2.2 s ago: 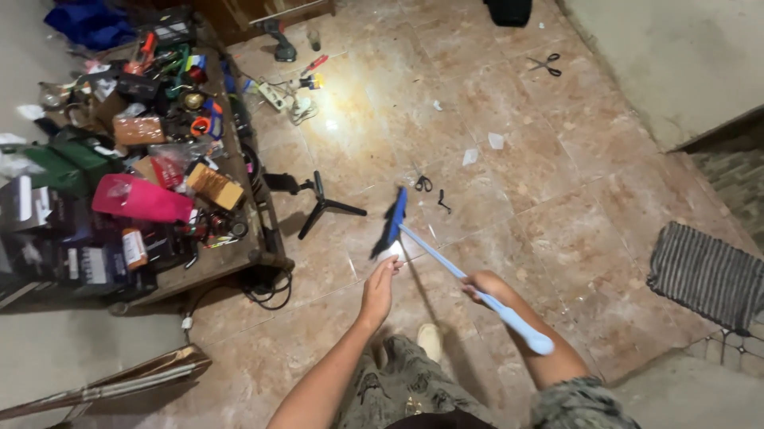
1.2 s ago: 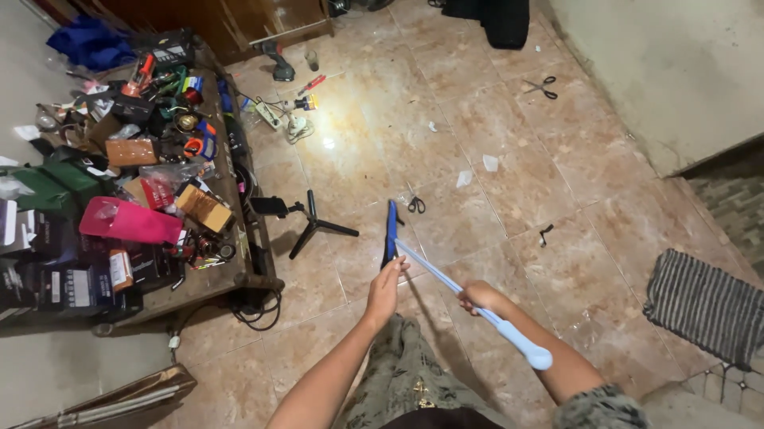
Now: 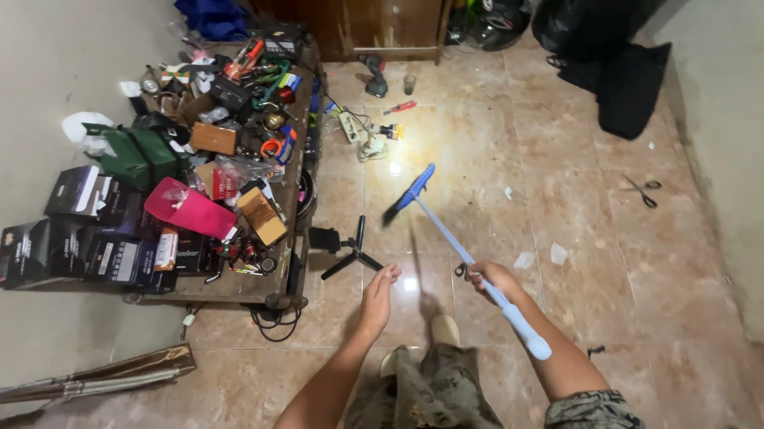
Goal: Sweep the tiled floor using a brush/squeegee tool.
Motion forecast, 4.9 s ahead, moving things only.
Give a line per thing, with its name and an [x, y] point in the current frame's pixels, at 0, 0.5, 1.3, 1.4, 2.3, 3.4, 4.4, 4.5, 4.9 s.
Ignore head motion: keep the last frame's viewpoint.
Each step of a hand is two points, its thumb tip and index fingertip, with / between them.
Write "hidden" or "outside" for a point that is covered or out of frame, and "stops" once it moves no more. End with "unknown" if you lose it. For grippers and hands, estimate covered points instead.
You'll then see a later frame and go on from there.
blue broom with light-blue handle: [463, 254] [391, 213] [522, 239] [527, 247] [535, 295] [525, 238] [512, 178] [504, 169] [470, 153]
left hand: [386, 273]/[395, 266] [382, 241]/[387, 234] [420, 244]/[426, 236] [421, 250]/[426, 242] [427, 284]/[434, 276] [451, 236]/[454, 230] [443, 146]/[447, 145] [442, 136]/[445, 135] [433, 126]/[437, 126]
right hand: [470, 266]/[473, 267] [398, 223]/[400, 223] [530, 248]/[528, 249] [532, 257]/[532, 262] [534, 312]/[533, 303] [526, 253]/[524, 252] [517, 194]/[517, 198] [507, 181]/[506, 182] [474, 163]/[473, 158]

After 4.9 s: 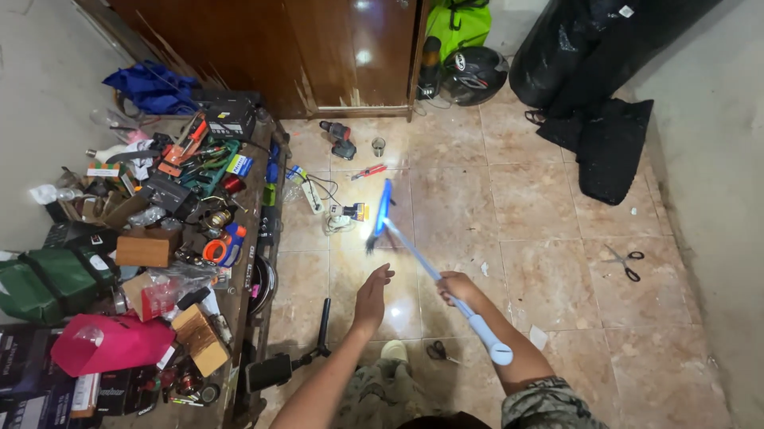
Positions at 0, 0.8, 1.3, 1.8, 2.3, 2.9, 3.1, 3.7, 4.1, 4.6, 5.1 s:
blue broom with light-blue handle: [432, 272] [492, 244] [479, 204] [560, 213] [473, 155] [509, 125] [487, 113] [466, 82] [465, 65] [425, 57] [410, 62]
left hand: [381, 275]/[389, 266] [397, 236]/[404, 231] [430, 174]/[432, 173] [451, 142]/[453, 142] [440, 104]/[443, 106] [411, 56]/[415, 59] [403, 54]/[406, 56] [400, 53]/[400, 57] [409, 53]/[409, 56] [405, 62]/[404, 66] [395, 78]/[394, 82]
right hand: [436, 285]/[435, 276] [499, 256]/[496, 256] [490, 202]/[488, 202] [566, 214]/[566, 221] [487, 144]/[485, 149] [511, 108]/[510, 115] [484, 79]/[484, 80] [455, 35]/[453, 39] [455, 40]/[460, 43] [421, 15]/[428, 16] [407, 13]/[418, 28]

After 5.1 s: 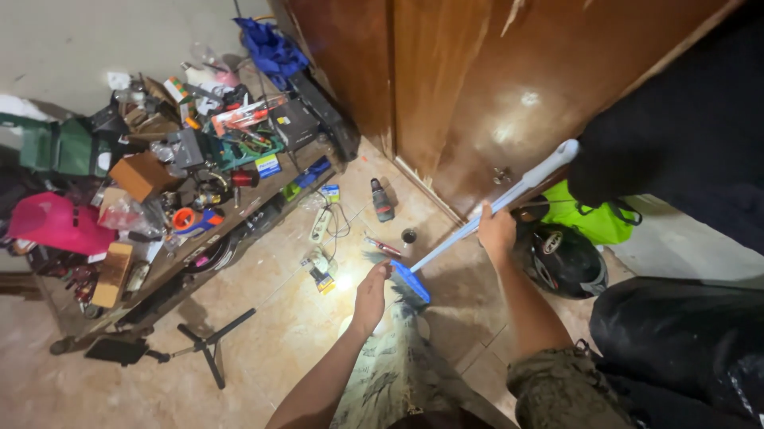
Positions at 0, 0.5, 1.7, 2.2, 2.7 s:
blue broom with light-blue handle: [466, 230] [481, 222] [480, 234] [459, 252] [459, 252]
left hand: [381, 268]/[390, 262] [359, 271]/[366, 262] [273, 281]/[284, 273] [235, 290]/[246, 282] [255, 284]/[263, 280]
right hand: [484, 201]/[487, 219] [489, 202]/[503, 206] [408, 251]/[422, 247] [346, 278]/[355, 269] [331, 279]/[337, 270]

